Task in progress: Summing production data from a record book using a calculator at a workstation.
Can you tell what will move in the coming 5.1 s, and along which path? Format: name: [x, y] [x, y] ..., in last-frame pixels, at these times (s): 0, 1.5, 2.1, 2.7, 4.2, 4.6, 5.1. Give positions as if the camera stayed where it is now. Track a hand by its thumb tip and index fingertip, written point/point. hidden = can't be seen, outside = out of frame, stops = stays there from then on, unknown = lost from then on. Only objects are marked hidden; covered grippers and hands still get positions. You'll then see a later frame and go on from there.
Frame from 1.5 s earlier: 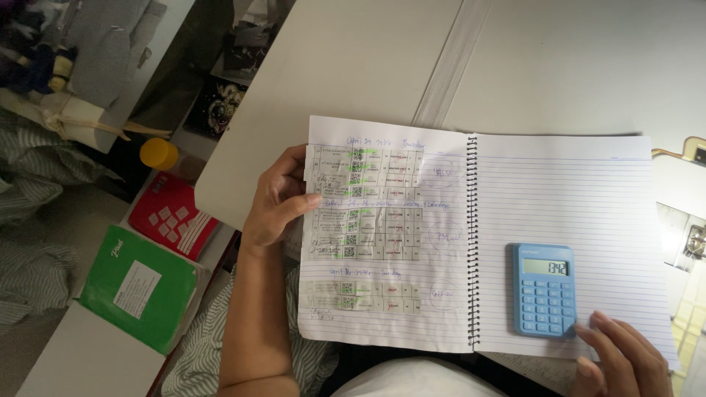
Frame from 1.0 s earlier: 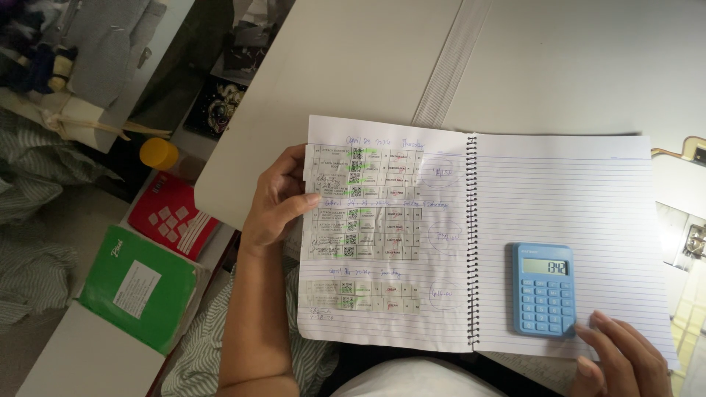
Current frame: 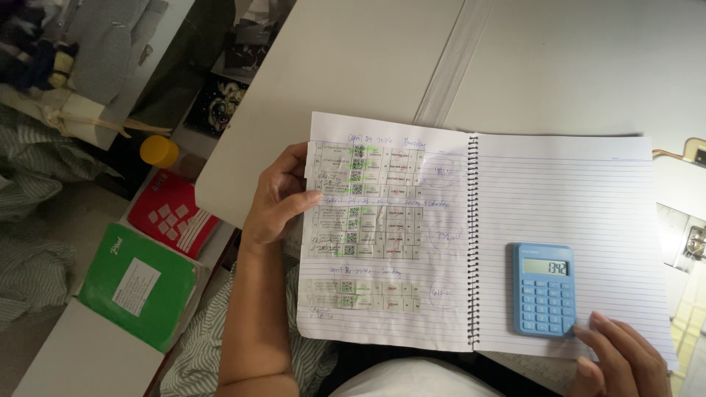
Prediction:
spiral record notebook: [473, 243] [453, 238] [462, 225] [465, 224] [463, 233] stops
left hand: [317, 193]/[324, 150] [293, 188]/[294, 147] [304, 176]/[309, 136] [302, 179]/[310, 137] [302, 186]/[307, 141] stops
right hand: [589, 354]/[582, 326] [571, 362]/[574, 322] [545, 356]/[555, 331] [521, 343]/[534, 311] [548, 348]/[581, 314] [551, 353]/[577, 321] [547, 350]/[571, 319]

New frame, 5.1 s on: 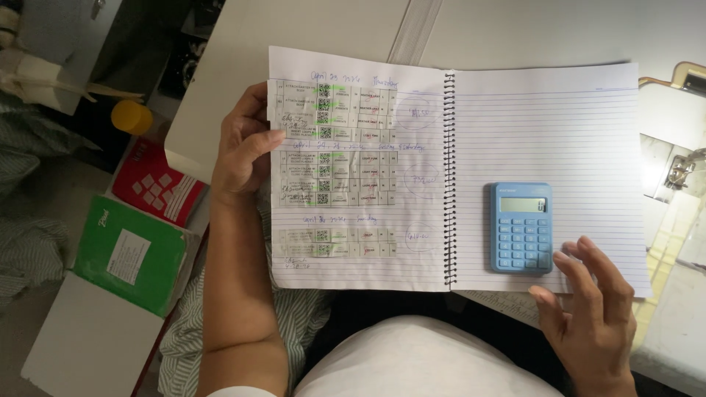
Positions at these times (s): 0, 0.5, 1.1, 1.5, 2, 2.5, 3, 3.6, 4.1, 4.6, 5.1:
right hand: [536, 288]/[561, 257] [539, 290]/[563, 259] [541, 288]/[564, 259] [563, 292]/[567, 259] [533, 281]/[530, 258] [527, 276]/[525, 253] [587, 285]/[580, 264] [552, 285]/[549, 266] [510, 277]/[506, 258] [533, 277]/[528, 256] [537, 274]/[532, 254]

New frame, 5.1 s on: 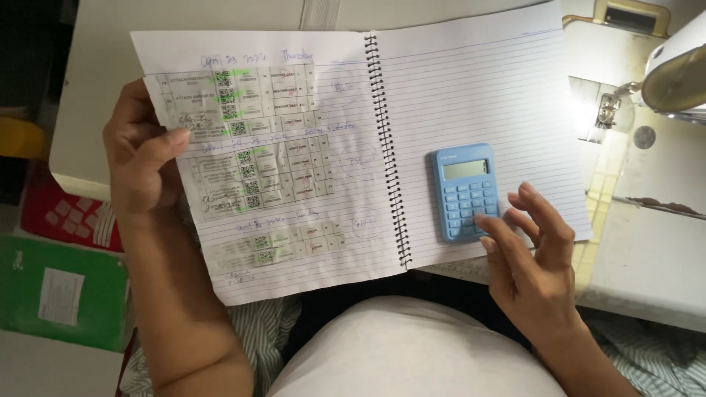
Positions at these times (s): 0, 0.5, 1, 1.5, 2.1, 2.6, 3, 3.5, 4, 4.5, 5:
left hand: [181, 135]/[172, 88] [188, 139]/[180, 92] [190, 142]/[184, 96] [190, 139]/[177, 97] [194, 140]/[183, 96] [192, 141]/[182, 93] [191, 141]/[181, 99] [188, 144]/[181, 95] [186, 137]/[179, 93] stops
right hand: [489, 240]/[481, 221] [479, 232]/[469, 219] [513, 251]/[505, 234] [518, 256]/[511, 233] [505, 250]/[499, 232] [479, 246]/[471, 231] [474, 240]/[466, 222] [503, 255]/[496, 239] [504, 249]/[493, 234] stops

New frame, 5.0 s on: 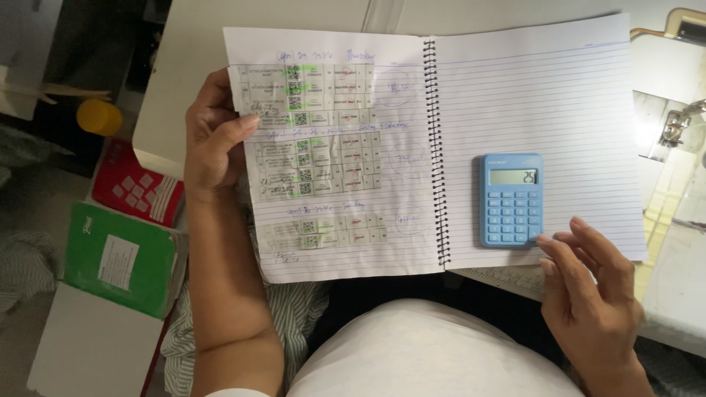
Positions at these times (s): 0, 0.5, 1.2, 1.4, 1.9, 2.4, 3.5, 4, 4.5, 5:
spiral record notebook: [437, 154] [434, 150] [426, 163] [426, 167] [428, 162] [427, 163] [431, 159] [430, 159] [431, 154] [429, 153]
left hand: [251, 119]/[248, 75] [247, 116]/[243, 75] [241, 124]/[237, 84] [242, 125]/[237, 89] [240, 128]/[231, 83] [239, 128]/[232, 86] [242, 125]/[240, 82] stops
right hand: [555, 256]/[544, 240] [552, 256]/[545, 236] [553, 273]/[562, 256] [544, 272]/[554, 253] [549, 265]/[549, 249] [560, 242]/[549, 220] [528, 251]/[536, 222] [528, 249]/[531, 219] [544, 258]/[560, 233] [526, 264]/[537, 241]

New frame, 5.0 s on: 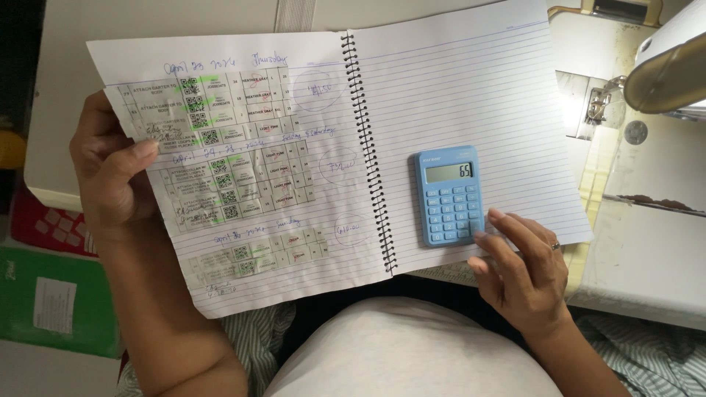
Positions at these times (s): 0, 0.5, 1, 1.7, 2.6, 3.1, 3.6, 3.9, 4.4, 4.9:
right hand: [472, 262]/[480, 236] [451, 261]/[456, 229] [452, 254]/[451, 227] [488, 279]/[484, 241] [488, 272]/[489, 235] [484, 267]/[491, 239] [484, 260]/[487, 235] [485, 252]/[487, 233] stops

